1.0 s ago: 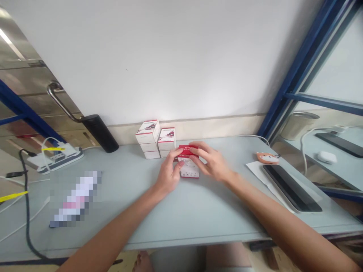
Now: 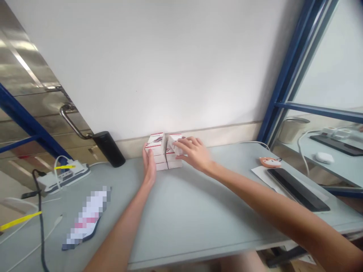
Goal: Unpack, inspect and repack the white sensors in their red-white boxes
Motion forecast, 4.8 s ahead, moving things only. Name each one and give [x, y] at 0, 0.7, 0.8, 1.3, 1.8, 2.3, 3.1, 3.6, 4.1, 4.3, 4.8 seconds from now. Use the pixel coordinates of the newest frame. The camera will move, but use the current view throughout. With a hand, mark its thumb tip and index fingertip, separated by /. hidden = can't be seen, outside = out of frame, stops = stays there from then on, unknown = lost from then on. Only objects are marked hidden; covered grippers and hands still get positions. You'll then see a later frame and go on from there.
red-white sensor box: [176, 144] [185, 142] [195, 141] [227, 135] [241, 130] [238, 130] [239, 132] [238, 132] [237, 132] [237, 132] [236, 134]
red-white sensor box: [155, 143] [170, 143] [180, 144] [209, 137] [225, 134] [220, 133] stops
stack of red-white boxes: [166, 160] [179, 161] [191, 162] [222, 153] [237, 146] [234, 147] [231, 152] stops
left hand: [150, 150]/[147, 143] [166, 153]/[163, 144] [181, 159]/[172, 144] unknown
right hand: [178, 155]/[173, 144] [197, 162]/[201, 145] [205, 153]/[208, 140] [231, 139]/[232, 133] [249, 134]/[247, 131] [244, 135]/[243, 131] [245, 137]/[244, 132] [244, 137]/[244, 131] [243, 136]/[242, 131] [242, 136]/[241, 132] [221, 144]/[219, 133]

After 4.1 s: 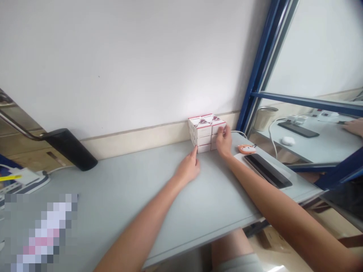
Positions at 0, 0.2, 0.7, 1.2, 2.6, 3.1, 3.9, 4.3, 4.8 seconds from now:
red-white sensor box: [200, 125] [200, 125] [199, 126] [199, 126] [175, 150] [176, 152] [180, 158] [175, 158] [176, 152]
left hand: [198, 161]/[196, 146] [197, 161]/[196, 146] [196, 161]/[198, 145] [199, 163]/[198, 146] [181, 160]/[171, 147] [180, 162]/[170, 143] [187, 167]/[189, 164] [182, 161]/[177, 160] [184, 160]/[175, 152]
right hand: [222, 127]/[221, 123] [221, 127]/[220, 123] [201, 137]/[198, 125] [201, 137]/[196, 128] [183, 155]/[179, 142] [184, 150]/[181, 150] [192, 143]/[188, 140] [184, 155]/[176, 151] [191, 148]/[182, 143]

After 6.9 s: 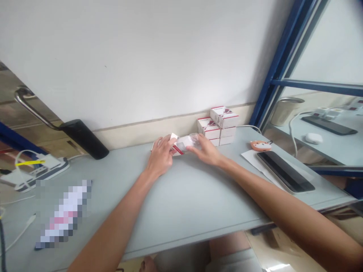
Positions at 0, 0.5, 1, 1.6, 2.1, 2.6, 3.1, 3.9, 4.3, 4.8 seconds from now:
red-white sensor box: [171, 146] [165, 138] [163, 134] [158, 141] stops
white motion sensor: [185, 143] [189, 133] [195, 131] [188, 137] [192, 152] [185, 153] [181, 150] [189, 159] [193, 165] [193, 164]
clear plastic bag: [188, 141] [193, 130] [198, 126] [193, 133] [196, 141] [193, 141] [190, 141] stops
left hand: [171, 149]/[178, 141] [163, 143]/[155, 127] [159, 147]/[155, 135] [170, 145]/[169, 138] [186, 150]/[194, 148] [180, 147]/[190, 145] [176, 149]/[184, 141] [183, 156]/[197, 158] [187, 158]/[200, 160] [187, 158]/[199, 157]
right hand: [187, 147]/[188, 141] [203, 123]/[197, 128] [207, 121]/[200, 125] [201, 125]/[199, 129] [209, 122]/[206, 124] [194, 141]/[190, 137] [198, 134]/[195, 128] [236, 102]/[224, 120] [241, 97]/[235, 112] [239, 99]/[235, 113]

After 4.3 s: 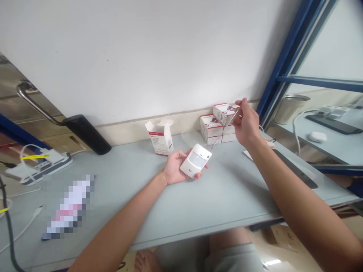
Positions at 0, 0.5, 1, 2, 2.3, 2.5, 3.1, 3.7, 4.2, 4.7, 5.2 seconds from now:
white motion sensor: [196, 161] [196, 160] [192, 156] [181, 146] [179, 145] [180, 147] [185, 152] [186, 153] [187, 153] [183, 151] [181, 148]
clear plastic bag: [191, 139] [191, 139] [191, 139] [191, 139] [198, 136] [206, 128] [210, 130] [203, 131] [200, 133] [191, 131] [186, 126]
left hand: [189, 154]/[202, 156] [189, 154]/[202, 153] [187, 150]/[197, 149] [175, 144]/[186, 140] [174, 144]/[183, 139] [174, 145]/[183, 141] [178, 148]/[188, 146] [179, 148]/[191, 145] [181, 149]/[189, 146] [180, 147]/[184, 144] [180, 140]/[186, 140]

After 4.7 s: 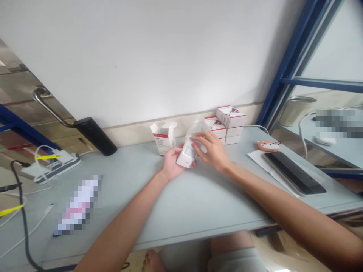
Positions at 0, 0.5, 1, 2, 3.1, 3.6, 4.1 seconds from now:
white motion sensor: [187, 153] [185, 150] [191, 147] [192, 145] [190, 145] [189, 144] [196, 143]
clear plastic bag: [195, 134] [191, 128] [186, 134] [193, 145] [192, 145] [192, 144] [198, 144]
left hand: [184, 149]/[188, 146] [184, 142]/[190, 142] [189, 145]/[189, 142] [194, 152]/[189, 141] [185, 142]/[186, 140] [186, 143]/[181, 139] [195, 154]/[191, 139]
right hand: [194, 145]/[189, 141] [195, 142]/[196, 135] [194, 142]/[194, 140] [194, 157]/[191, 150] [203, 145]/[204, 146] [200, 143]/[204, 139] [206, 139]/[208, 135]

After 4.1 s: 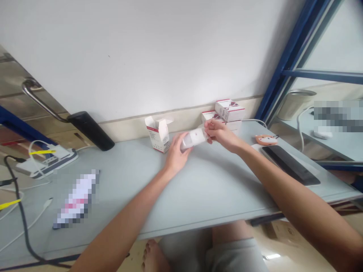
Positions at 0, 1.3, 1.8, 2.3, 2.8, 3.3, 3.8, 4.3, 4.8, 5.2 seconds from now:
red-white sensor box: [158, 134] [158, 134] [158, 134] [158, 134] [161, 135] [185, 141] [182, 136] [184, 137] [183, 136] [174, 135]
white motion sensor: [195, 138] [181, 145] [186, 140] [188, 131] [196, 111] [190, 115] [187, 118] [188, 121] [187, 120] [173, 118]
clear plastic bag: [196, 137] [178, 139] [186, 138] [187, 129] [195, 109] [189, 114] [186, 117] [188, 119] [186, 119] [173, 116]
left hand: [194, 148]/[189, 134] [175, 129]/[182, 134] [182, 134]/[186, 143] [177, 133]/[181, 139] [168, 134]/[154, 120] [189, 146]/[183, 129] [187, 145]/[189, 132] [189, 145]/[190, 134] [188, 144]/[189, 135] [182, 140]/[178, 130]
right hand: [204, 133]/[206, 129] [186, 160]/[184, 132] [192, 143]/[184, 135] [193, 136]/[189, 127] [201, 130]/[194, 120] [195, 135]/[190, 124] [191, 141]/[193, 134] [192, 137]/[198, 126] [192, 136]/[196, 137] [189, 144]/[180, 132]

